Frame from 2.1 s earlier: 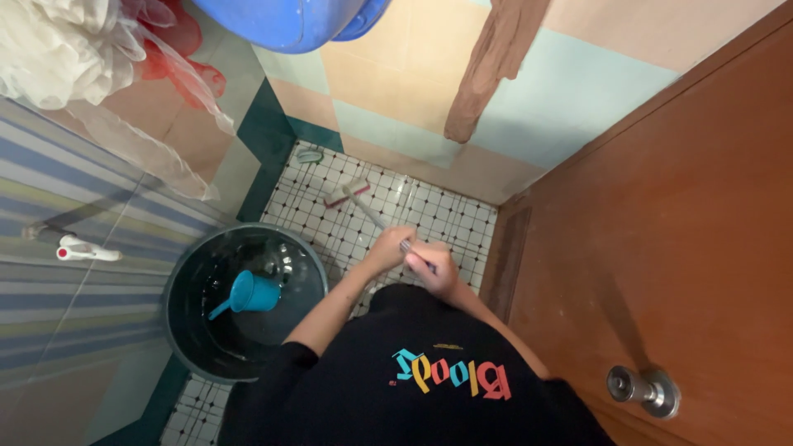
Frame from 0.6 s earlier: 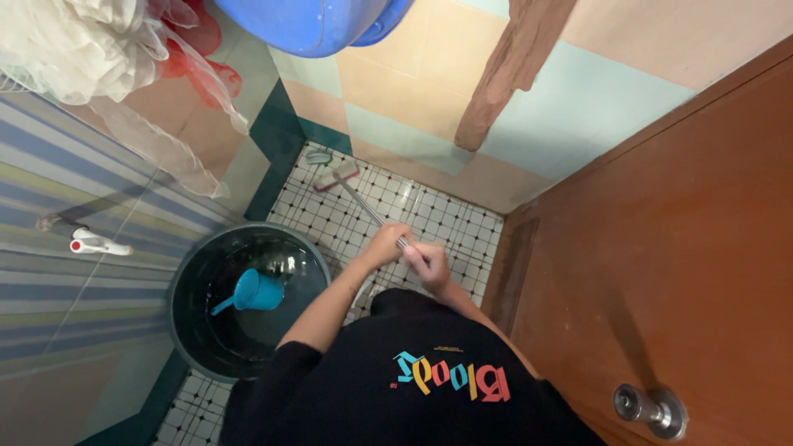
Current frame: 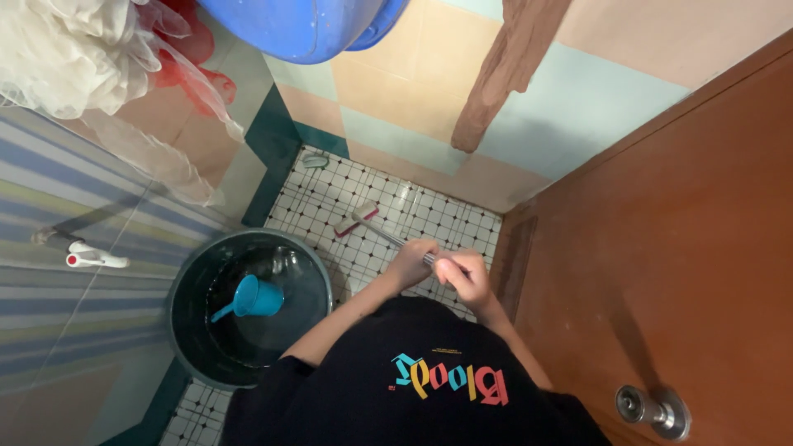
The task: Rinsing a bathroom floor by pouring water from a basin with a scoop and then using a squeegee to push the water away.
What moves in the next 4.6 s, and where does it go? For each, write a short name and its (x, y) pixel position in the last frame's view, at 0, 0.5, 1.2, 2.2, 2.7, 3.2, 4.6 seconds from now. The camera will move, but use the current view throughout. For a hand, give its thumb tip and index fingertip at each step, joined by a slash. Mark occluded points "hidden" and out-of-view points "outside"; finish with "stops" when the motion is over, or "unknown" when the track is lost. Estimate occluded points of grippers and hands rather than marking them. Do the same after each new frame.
long-handled floor squeegee brush: (388, 238) (388, 238) (377, 231) (405, 252) (374, 222) (405, 263) (406, 270)
left hand: (439, 256)/(434, 260) (443, 255)/(431, 259) (427, 250)/(421, 257) (449, 271)/(446, 270) (406, 242)/(409, 234) (453, 284)/(450, 279) (454, 289)/(458, 285)
right hand: (431, 258)/(439, 287) (434, 270)/(439, 291) (427, 272)/(434, 291) (491, 273)/(481, 295) (449, 253)/(441, 271) (519, 274)/(506, 298) (531, 285)/(522, 308)

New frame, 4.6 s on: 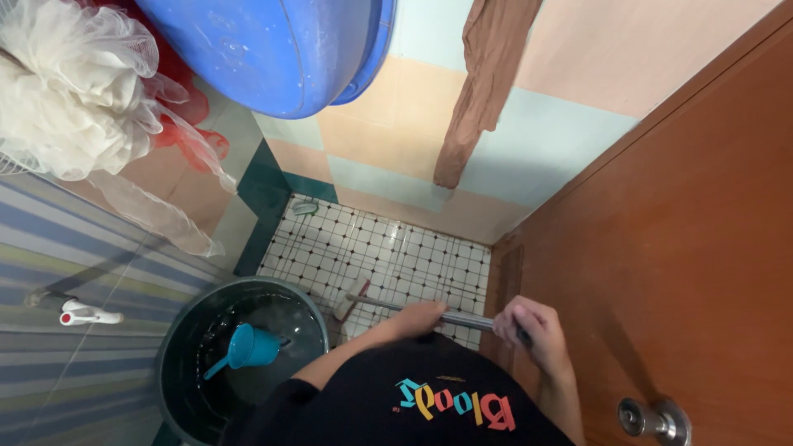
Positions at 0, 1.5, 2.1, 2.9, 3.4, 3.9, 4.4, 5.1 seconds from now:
long-handled floor squeegee brush: (396, 306) (387, 302) (344, 279) (385, 294) (350, 267) (393, 291) (380, 274) (389, 278)
left hand: (446, 323)/(450, 318) (430, 313)/(434, 306) (374, 289)/(380, 287) (432, 310)/(435, 303) (381, 279)/(384, 276) (439, 317)/(439, 306) (412, 298)/(419, 290) (424, 308)/(428, 298)
right hand: (516, 308)/(511, 332) (487, 291)/(480, 316) (424, 285)/(419, 308) (491, 297)/(490, 326) (419, 279)/(418, 304) (484, 305)/(489, 334) (455, 306)/(449, 337) (465, 311)/(457, 336)

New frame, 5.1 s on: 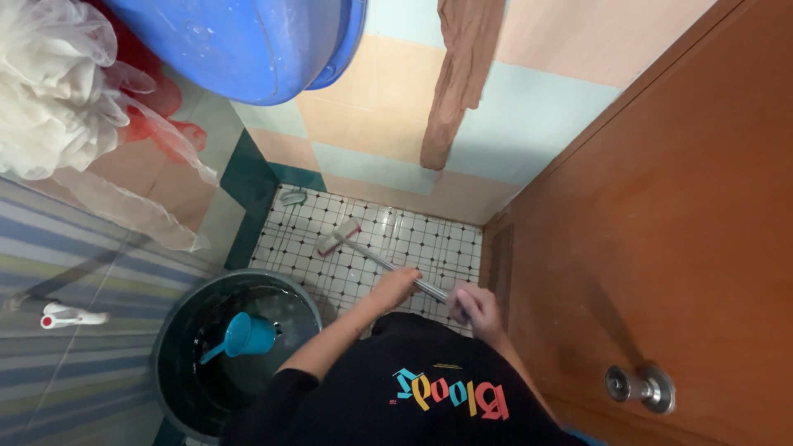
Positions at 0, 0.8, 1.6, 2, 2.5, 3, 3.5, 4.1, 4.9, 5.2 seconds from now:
long-handled floor squeegee brush: (380, 261) (376, 246) (398, 275) (373, 247) (371, 258) (375, 265) (340, 244) (373, 279) (331, 264) (362, 278)
left hand: (418, 289)/(421, 279) (405, 269)/(409, 262) (433, 297)/(433, 291) (401, 268)/(405, 263) (404, 281)/(406, 280) (411, 284)/(413, 276) (368, 260)/(376, 254) (420, 297)/(416, 294) (366, 275)/(369, 271) (405, 291)/(406, 289)
right hand: (457, 289)/(450, 314) (444, 272)/(433, 294) (488, 296)/(475, 322) (448, 273)/(438, 295) (449, 277)/(445, 305) (470, 272)/(461, 300) (411, 261)/(407, 281) (485, 267)/(480, 291) (415, 260)/(416, 283) (457, 266)/(459, 296)

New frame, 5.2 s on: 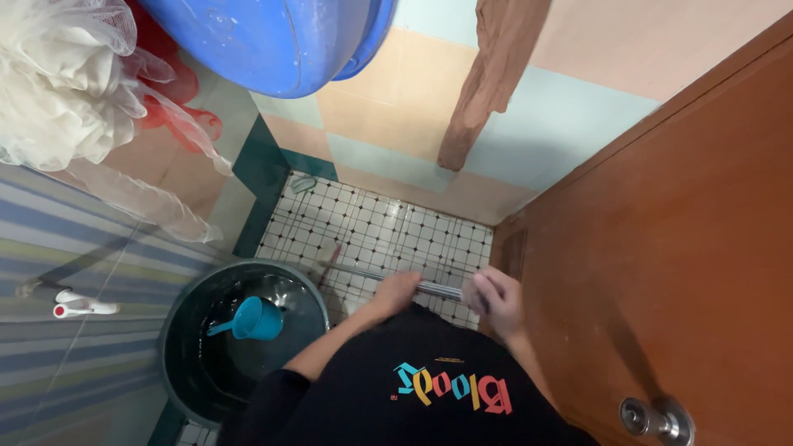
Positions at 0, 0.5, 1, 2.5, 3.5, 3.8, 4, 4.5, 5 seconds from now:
long-handled floor squeegee brush: (375, 275) (381, 273) (356, 265) (359, 241) (393, 259) (365, 246) (373, 253) (425, 284) (369, 254)
left hand: (417, 290)/(417, 287) (417, 280)/(419, 275) (383, 277)/(394, 265) (384, 260)/(394, 252) (422, 279)/(425, 274) (393, 264)/(399, 259) (407, 271)/(412, 268) (471, 307)/(467, 302) (398, 279)/(407, 264)
right hand: (477, 273)/(476, 304) (471, 264)/(473, 292) (439, 269)/(437, 295) (439, 263)/(437, 285) (497, 272)/(489, 294) (451, 269)/(448, 291) (471, 273)/(464, 297) (560, 304)/(546, 322) (456, 276)/(453, 297)

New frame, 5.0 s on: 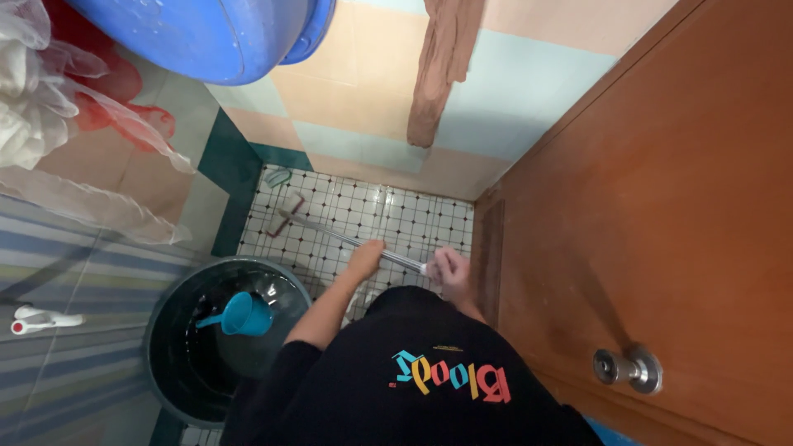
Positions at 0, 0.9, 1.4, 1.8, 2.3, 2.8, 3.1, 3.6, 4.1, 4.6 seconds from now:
long-handled floor squeegee brush: (346, 238) (387, 256) (356, 237) (401, 259) (392, 247) (369, 229) (392, 258) (395, 251) (386, 242) (382, 231)
left hand: (380, 261)/(387, 245) (431, 275)/(434, 269) (390, 254)/(398, 247) (443, 283)/(446, 276) (429, 266)/(432, 264) (407, 253)/(406, 247) (436, 279)/(436, 273) (437, 266)/(437, 266) (418, 257)/(421, 256) (410, 252)/(415, 248)
right hand: (433, 249)/(432, 271) (500, 286)/(490, 293) (443, 261)/(437, 283) (490, 295)/(483, 307) (476, 278)/(462, 294) (442, 255)/(438, 285) (479, 275)/(475, 304) (488, 270)/(476, 297) (462, 267)/(458, 297) (446, 263)/(442, 294)

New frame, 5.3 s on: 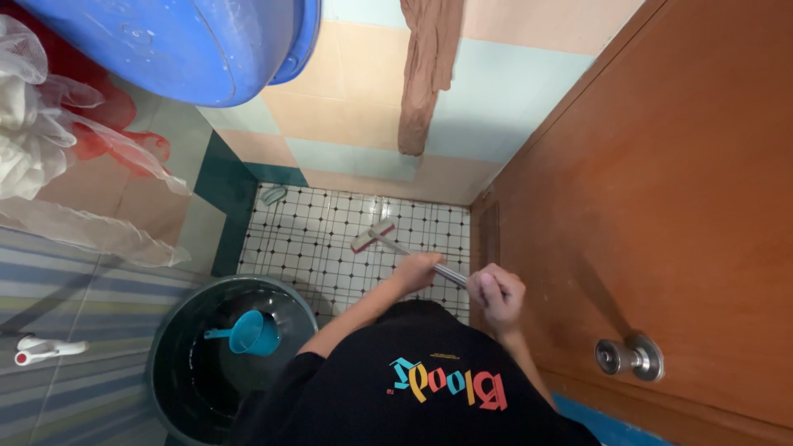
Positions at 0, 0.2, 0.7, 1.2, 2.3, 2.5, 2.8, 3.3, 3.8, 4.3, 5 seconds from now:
long-handled floor squeegee brush: (403, 250) (391, 239) (383, 250) (377, 262) (382, 272) (378, 272) (353, 257) (354, 255) (399, 263) (389, 236) (421, 283)
left hand: (439, 268)/(441, 269) (423, 258)/(428, 257) (420, 266)/(423, 266) (411, 274)/(418, 269) (428, 284)/(430, 278) (426, 283)/(427, 277) (390, 268)/(394, 264) (391, 268)/(395, 261) (437, 280)/(439, 279) (411, 257)/(417, 251) (426, 294)/(433, 288)
right hand: (482, 270)/(475, 300) (468, 265)/(464, 294) (468, 266)/(465, 299) (476, 274)/(468, 296) (481, 263)/(477, 295) (491, 270)/(482, 298) (441, 268)/(438, 295) (436, 265)/(436, 295) (469, 298)/(472, 317) (421, 279)/(428, 299) (405, 332)/(428, 338)

